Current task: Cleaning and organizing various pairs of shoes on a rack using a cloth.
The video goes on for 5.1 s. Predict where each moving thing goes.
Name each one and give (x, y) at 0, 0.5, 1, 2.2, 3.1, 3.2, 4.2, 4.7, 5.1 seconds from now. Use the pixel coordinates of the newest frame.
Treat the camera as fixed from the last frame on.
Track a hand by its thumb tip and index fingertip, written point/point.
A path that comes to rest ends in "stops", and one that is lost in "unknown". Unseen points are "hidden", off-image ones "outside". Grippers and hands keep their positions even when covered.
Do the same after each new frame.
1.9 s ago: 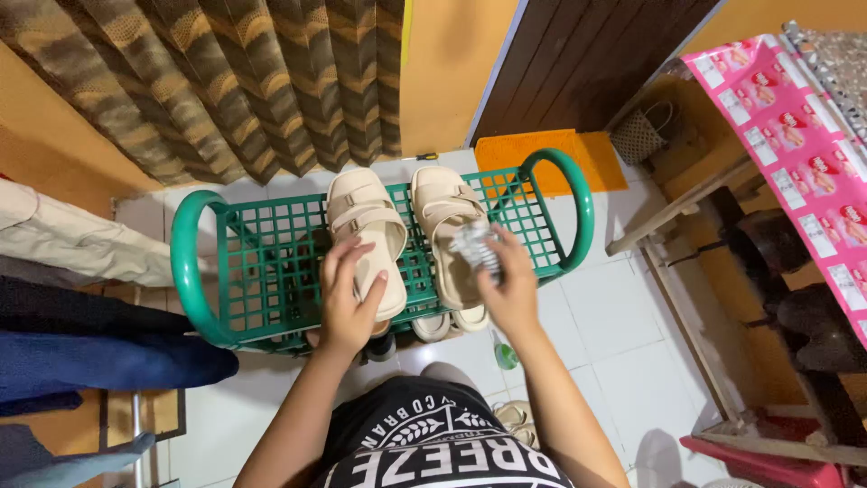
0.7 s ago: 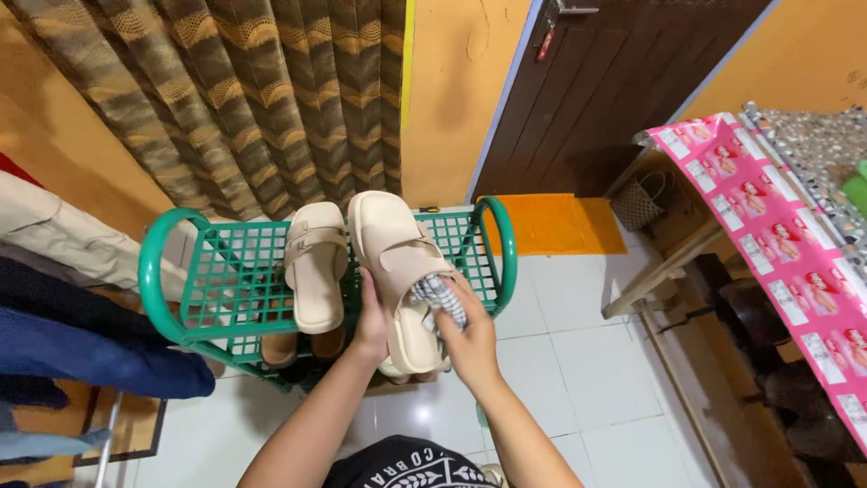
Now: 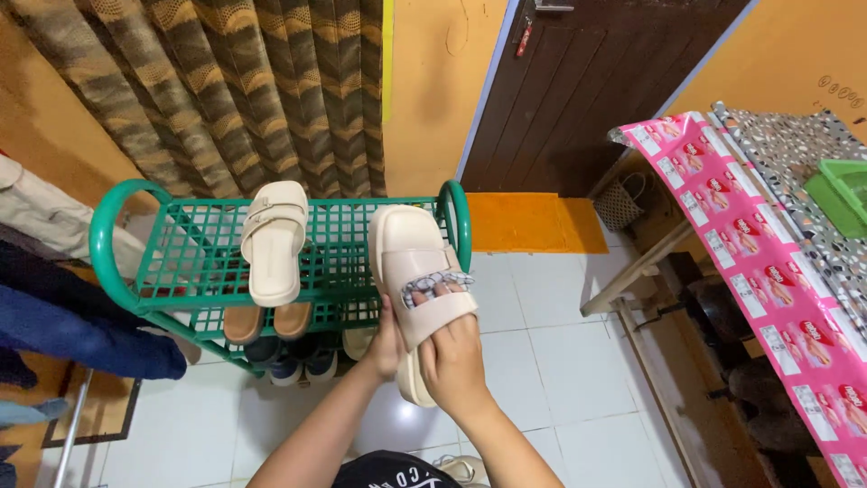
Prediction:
beige two-strap sandal: (419, 296) (373, 283) (379, 301) (390, 289) (414, 310) (414, 311) (449, 321) (451, 318) (443, 315)
checkered cloth: (436, 285) (405, 348) (400, 309) (410, 296) (432, 312) (430, 315) (477, 243) (486, 255) (495, 256)
left hand: (382, 298)/(423, 291) (334, 298)/(372, 280) (349, 319)/(385, 308) (362, 296)/(397, 289) (381, 318)/(420, 310) (379, 317)/(418, 310) (410, 316)/(434, 309) (406, 315)/(443, 326) (393, 310)/(433, 318)
right hand: (426, 333)/(417, 297) (395, 376)/(394, 333) (389, 366)/(381, 321) (404, 352)/(398, 316) (417, 356)/(411, 311) (414, 357)/(409, 313) (479, 286)/(456, 259) (493, 289)/(467, 275) (508, 288)/(475, 273)

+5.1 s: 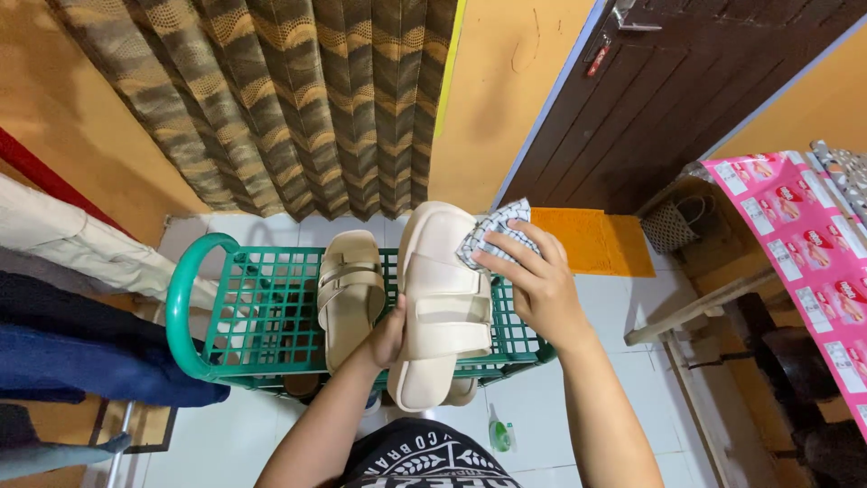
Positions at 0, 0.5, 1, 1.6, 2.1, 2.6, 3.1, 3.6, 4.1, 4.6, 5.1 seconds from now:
beige two-strap sandal: (440, 302) (445, 307) (463, 328) (463, 325) (466, 312) (459, 322) (436, 302) (438, 311) (445, 299) (452, 312) (435, 308)
checkered cloth: (499, 236) (505, 236) (492, 254) (485, 245) (495, 229) (481, 241) (452, 281) (457, 260) (471, 216) (477, 231) (485, 238)
left hand: (398, 295)/(441, 301) (409, 300)/(448, 303) (450, 313)/(443, 266) (458, 309)/(442, 251) (460, 313)/(426, 246) (458, 312)/(420, 244) (454, 345)/(404, 246) (453, 343)/(404, 245) (451, 342)/(403, 243) (455, 356)/(415, 253) (386, 304)/(433, 298)
right hand: (513, 270)/(477, 255) (521, 270)/(484, 258) (482, 310)/(451, 283) (491, 292)/(457, 270) (489, 276)/(468, 259) (482, 294)/(449, 276) (448, 333)/(429, 319) (454, 304)/(429, 291) (475, 260)/(448, 243) (479, 284)/(451, 266) (499, 266)/(483, 232)

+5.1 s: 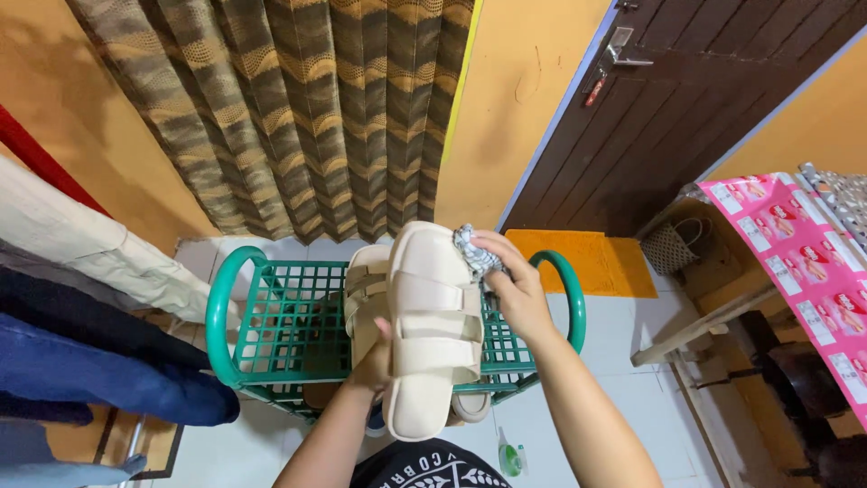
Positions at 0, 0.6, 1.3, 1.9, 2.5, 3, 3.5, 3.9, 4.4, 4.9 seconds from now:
beige two-strap sandal: (432, 325) (412, 311) (372, 295) (382, 303) (401, 316) (393, 308) (418, 317) (425, 304) (406, 296) (413, 301)
checkered cloth: (475, 252) (477, 265) (425, 315) (429, 292) (451, 269) (446, 300) (471, 278) (477, 303) (478, 313) (466, 320)
left hand: (383, 323)/(430, 315) (403, 292)/(442, 297) (390, 289)/(429, 296) (393, 291)/(432, 302) (406, 302)/(436, 324) (379, 308)/(419, 315) (378, 311)/(417, 312) (370, 316)/(406, 313) (374, 302)/(415, 293) (368, 299)/(411, 281)
right hand: (491, 279)/(473, 247) (482, 283)/(482, 242) (449, 341)/(422, 316) (449, 326)/(424, 292) (477, 299)/(447, 268) (461, 335)/(437, 303) (494, 310)/(472, 275) (490, 333)/(478, 296) (494, 342)/(477, 310) (487, 352)/(469, 313)

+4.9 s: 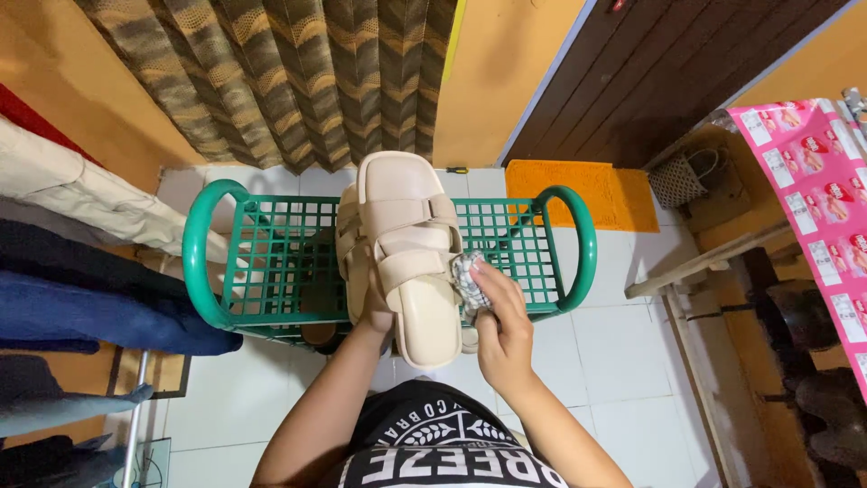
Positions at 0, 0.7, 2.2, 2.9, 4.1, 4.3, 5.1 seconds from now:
beige two-strap sandal: (410, 255) (411, 238) (391, 223) (348, 224) (342, 228) (361, 224) (358, 230)
checkered cloth: (469, 281) (449, 290) (432, 272) (427, 316) (429, 305) (430, 297) (437, 295)
left hand: (363, 251)/(409, 233) (372, 252)/(414, 232) (396, 258)/(416, 254) (303, 254)/(339, 213) (316, 256)/(347, 226) (334, 263)/(359, 236) (340, 266)/(359, 237)
right hand: (489, 314)/(473, 274) (440, 309)/(437, 285) (417, 301)/(393, 272) (419, 348)/(401, 336) (432, 343)/(406, 312) (428, 336)/(403, 300) (443, 331)/(419, 301)

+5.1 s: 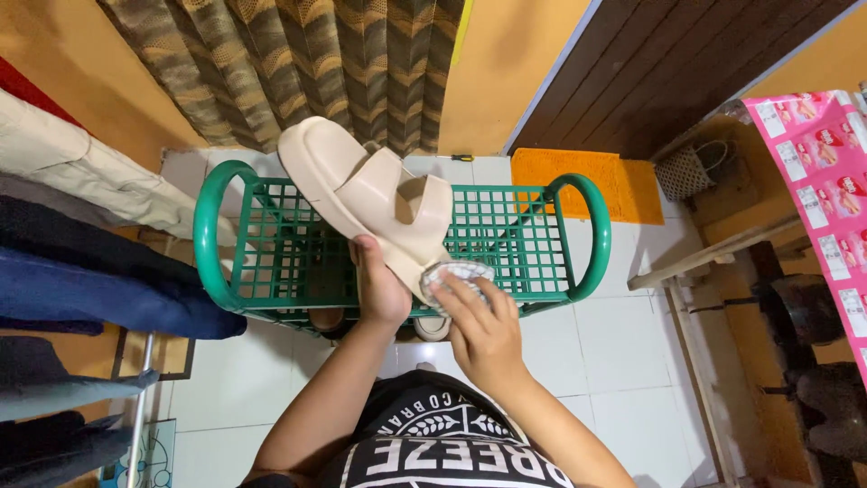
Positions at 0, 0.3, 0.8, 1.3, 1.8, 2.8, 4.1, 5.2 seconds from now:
beige two-strap sandal: (375, 207) (385, 202) (370, 213) (354, 210) (363, 204) (415, 240) (397, 219) (435, 218)
checkered cloth: (455, 281) (454, 261) (480, 274) (473, 260) (452, 303) (485, 216) (446, 275) (477, 269)
left hand: (356, 243)/(375, 215) (401, 240)/(390, 214) (381, 243)/(366, 209) (376, 241)/(356, 209) (323, 227)/(349, 198) (355, 217)/(403, 197) (352, 229)/(393, 210) (407, 236)/(404, 212)
right hand: (458, 317)/(437, 286) (447, 295)/(426, 268) (469, 305)/(448, 278) (462, 291)/(444, 263) (452, 328)/(435, 320) (495, 247)/(491, 202) (434, 318)/(417, 293) (452, 301)/(442, 267)

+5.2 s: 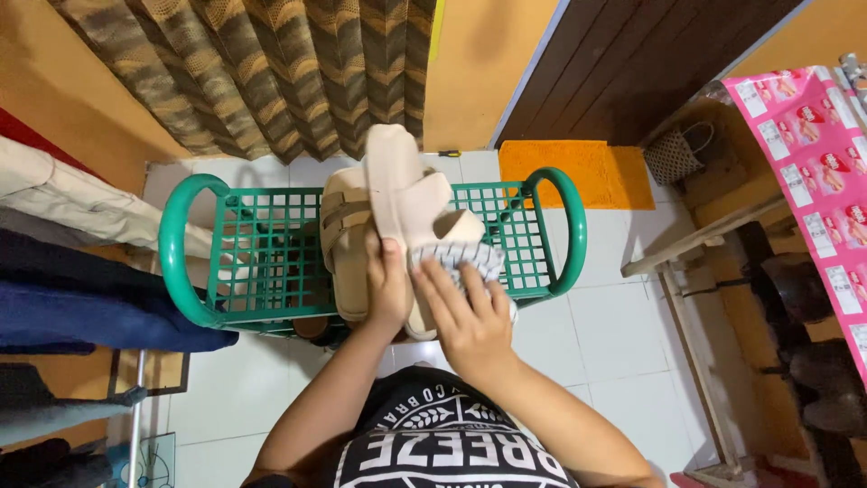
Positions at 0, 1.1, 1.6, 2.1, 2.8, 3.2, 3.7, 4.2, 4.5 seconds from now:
beige two-strap sandal: (417, 220) (415, 234) (394, 236) (459, 263) (481, 273) (465, 260) (381, 229) (431, 238) (470, 230)
checkered cloth: (458, 267) (508, 245) (460, 279) (489, 235) (522, 191) (517, 197) (490, 275) (486, 305) (511, 284)
left hand: (390, 240)/(386, 216) (370, 239)/(402, 220) (368, 239)/(392, 222) (424, 253)/(451, 243) (452, 273)/(456, 243) (418, 258)/(452, 251) (327, 241)/(370, 211) (382, 241)/(396, 228) (363, 242)/(357, 222)
right hand: (437, 302)/(423, 268) (530, 271)/(505, 240) (478, 300)/(462, 275) (492, 276)/(463, 255) (518, 233)/(491, 217) (538, 218)/(516, 198) (502, 251)/(493, 245) (479, 266)/(482, 273) (508, 246)/(507, 256)

